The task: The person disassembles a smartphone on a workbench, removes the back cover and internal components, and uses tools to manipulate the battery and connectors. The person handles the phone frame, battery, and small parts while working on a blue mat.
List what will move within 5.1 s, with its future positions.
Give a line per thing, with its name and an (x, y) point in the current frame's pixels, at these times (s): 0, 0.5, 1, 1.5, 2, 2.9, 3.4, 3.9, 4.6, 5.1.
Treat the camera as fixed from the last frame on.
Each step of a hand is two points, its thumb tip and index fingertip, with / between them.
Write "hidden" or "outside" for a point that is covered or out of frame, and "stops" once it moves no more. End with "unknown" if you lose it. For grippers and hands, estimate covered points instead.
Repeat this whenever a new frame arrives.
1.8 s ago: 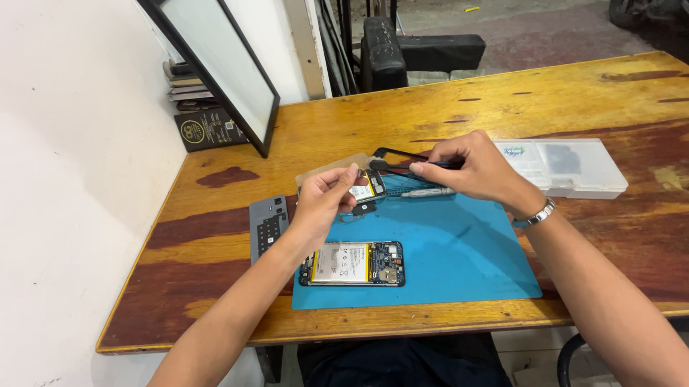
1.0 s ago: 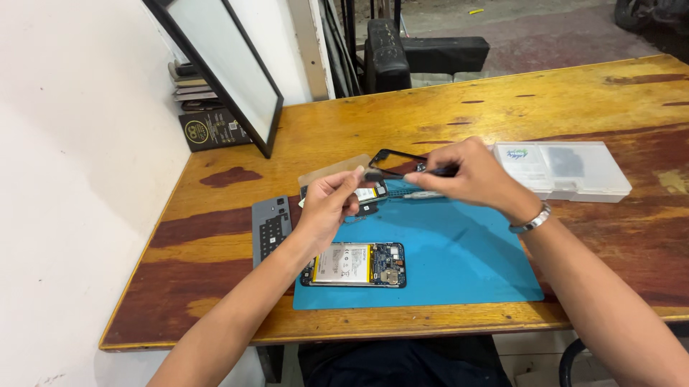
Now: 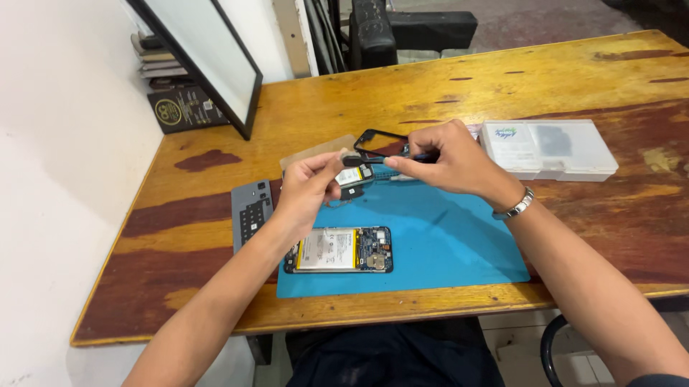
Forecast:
black cleaning brush: (385, 160) (394, 158) (383, 157) (397, 157) (400, 159) (410, 153) (431, 113) (425, 143) (397, 152) (416, 147)
larger camera module: (342, 157) (348, 155) (337, 152) (358, 161) (356, 165) (359, 163) (368, 171) (370, 176) (382, 197) (345, 152)
left hand: (342, 158)/(353, 161) (345, 156)/(356, 166) (336, 152)/(350, 156) (355, 172)/(357, 154) (353, 171)/(357, 158) (350, 167)/(356, 153) (364, 175)/(365, 162) (368, 176)/(375, 166) (390, 198)/(387, 184) (342, 154)/(345, 141)
right hand: (394, 162)/(430, 168) (393, 163)/(432, 168) (392, 160)/(431, 165) (402, 159)/(443, 164) (402, 161)/(446, 165) (415, 154)/(452, 161) (433, 109)/(467, 130) (421, 134)/(454, 151) (404, 129)/(408, 144) (413, 142)/(433, 154)

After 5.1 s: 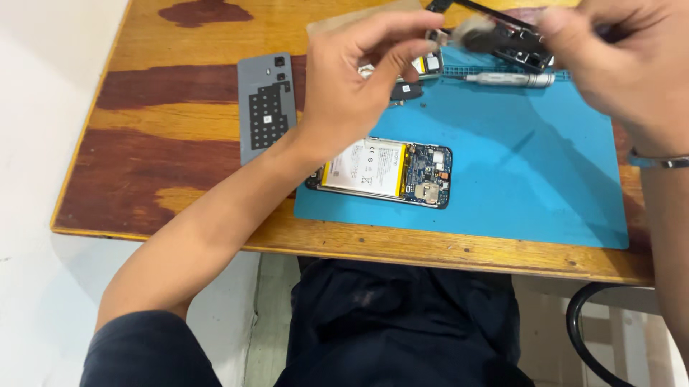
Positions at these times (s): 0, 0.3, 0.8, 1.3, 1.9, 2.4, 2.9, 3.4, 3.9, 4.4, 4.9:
black cleaning brush: (535, 45) (533, 42) (520, 46) (518, 45) (525, 44) (513, 71) (504, 128) (509, 129) (513, 118) (511, 98) (496, 89)
larger camera module: (436, 37) (435, 34) (434, 37) (436, 15) (434, 35) (448, 68) (405, 140) stops
tiny camera module: hidden hidden hidden hidden hidden hidden hidden (417, 182) (417, 184) (416, 137) (426, 92)
left hand: (427, 38)/(439, 13) (431, 40)/(447, 17) (430, 45)/(444, 29) (420, 16)/(438, 27) (434, 56)/(440, 28) (444, 88)/(442, 71) (414, 139)/(426, 116) (414, 185)/(415, 175) (409, 190)/(414, 171) (416, 139)/(417, 133) (424, 84)/(431, 94)
right hand: (538, 36)/(557, 63) (540, 24)/(571, 65) (530, 26)/(569, 52) (530, 32)/(575, 47) (537, 19)/(564, 74) (517, 52)/(539, 105) (501, 123)/(556, 142) (504, 122)/(553, 141) (512, 112)/(555, 134) (513, 89)/(548, 121) (496, 98)/(538, 122)

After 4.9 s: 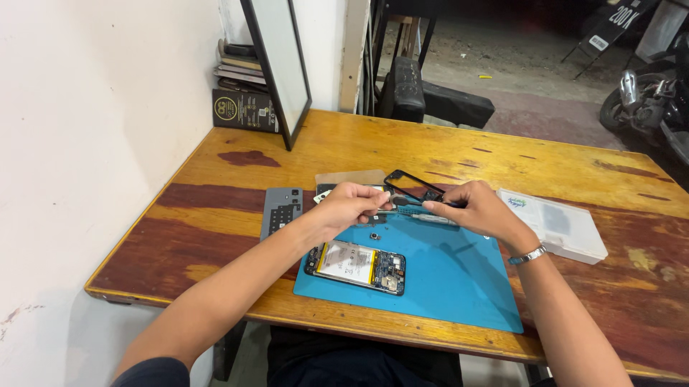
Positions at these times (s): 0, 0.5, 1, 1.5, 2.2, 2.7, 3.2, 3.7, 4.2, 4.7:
black cleaning brush: (428, 203) (430, 198) (426, 199) (433, 194) (427, 197) (431, 220) (432, 221) (430, 222) (420, 241) (411, 241)
tiny camera module: (390, 201) (387, 193) (391, 192) (391, 191) (392, 190) (394, 237) stops
left hand: (388, 196)/(392, 204) (385, 194)/(388, 203) (388, 191)/(392, 200) (388, 190)/(389, 204) (391, 189)/(391, 203) (395, 236)/(400, 230) (377, 280)/(379, 259) (376, 278)/(377, 256) (374, 274)/(372, 257) (376, 275)/(372, 258)
right hand: (428, 207)/(454, 224) (431, 203)/(453, 217) (426, 201)/(453, 220) (435, 194)/(447, 209) (429, 199)/(452, 220) (432, 224)/(457, 231) (430, 225)/(455, 230) (432, 226)/(460, 239) (421, 243)/(453, 253) (412, 244)/(440, 256)

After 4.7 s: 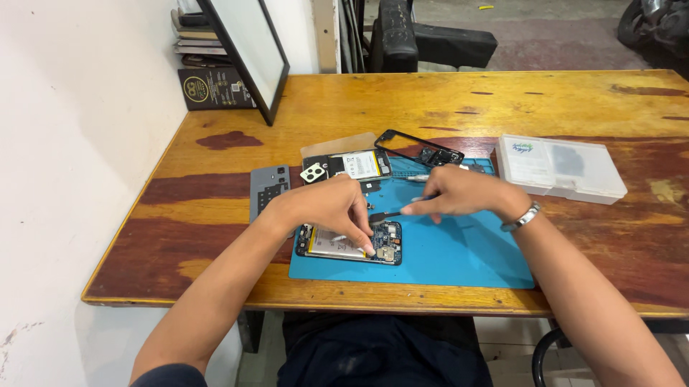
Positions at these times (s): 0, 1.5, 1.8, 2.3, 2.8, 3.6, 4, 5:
black cleaning brush: (404, 212) (418, 216) (427, 196) (403, 198) stops
larger camera module: (370, 206) hidden hidden (365, 205) (389, 211) (392, 220) (387, 225) (389, 236)
blue pry tool: hidden hidden hidden hidden (416, 193) (404, 204) (401, 197) (401, 211)
left hand: (368, 253)/(364, 236) (364, 257)/(348, 238) (364, 270)/(373, 222) (361, 211)/(363, 201) (387, 219)/(379, 214) (382, 225)/(381, 218) (379, 230)/(375, 219) (388, 247)/(376, 226)
right hand: (405, 215)/(437, 223) (421, 218)/(458, 220) (427, 200)/(462, 204) (415, 181)/(428, 174) (397, 210)/(412, 205) (403, 227)/(402, 214) (397, 221)/(398, 216) (391, 228)/(401, 227)

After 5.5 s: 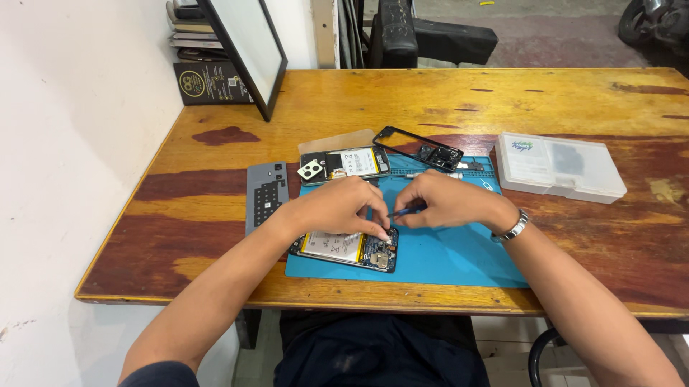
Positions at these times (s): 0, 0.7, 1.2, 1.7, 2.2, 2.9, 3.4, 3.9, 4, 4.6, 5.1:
larger camera module: (391, 235) (391, 235) (392, 235) (391, 234) (390, 231) (389, 224) stops
left hand: (384, 242)/(386, 230) (385, 241)/(388, 233) (384, 240)/(388, 233) (387, 239)/(385, 231) (369, 273)/(385, 223) (377, 265)/(379, 221) (378, 269)/(380, 215) (378, 268)/(377, 216) (378, 268)/(377, 217) (375, 265)/(376, 218) (377, 263)/(380, 213)
right hand: (401, 224)/(400, 221) (405, 224)/(410, 223) (405, 224)/(408, 221) (407, 223)/(409, 221) (418, 231)/(400, 227) (411, 228)/(393, 223) (411, 222)/(394, 217) (409, 225)/(388, 218) (411, 226)/(387, 218) (408, 231)/(386, 222) (412, 227)/(394, 222)

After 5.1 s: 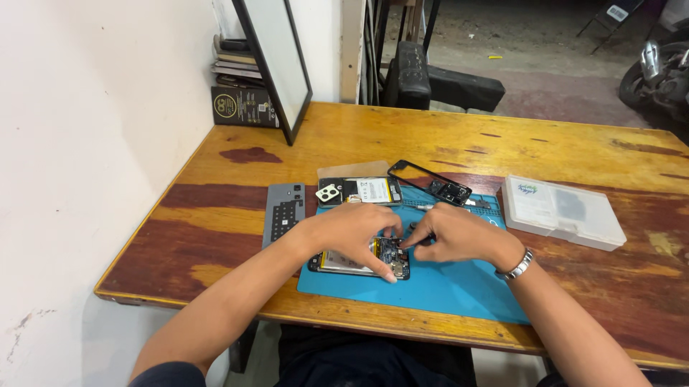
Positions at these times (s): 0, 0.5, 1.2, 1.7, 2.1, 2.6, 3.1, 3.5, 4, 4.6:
blue pry tool: (423, 241) (417, 250) (425, 239) (427, 230) (425, 223) (413, 235) (414, 240) (418, 241) (421, 246) (419, 249)
left hand: (387, 284)/(392, 237) (386, 290)/(388, 244) (380, 285)/(387, 239) (375, 223)/(379, 215) (383, 257)/(383, 247) (383, 241)/(381, 233) (382, 237)/(389, 227) (382, 260)/(385, 245) (377, 255)/(382, 246) (373, 249)/(383, 241)
right hand: (423, 253)/(405, 247) (416, 260)/(402, 252) (421, 250)/(405, 242) (416, 242)/(398, 229) (421, 234)/(407, 223) (406, 245)/(398, 236) (401, 257)/(387, 247) (416, 252)/(398, 246) (414, 258)/(393, 253) (413, 259)/(391, 254)

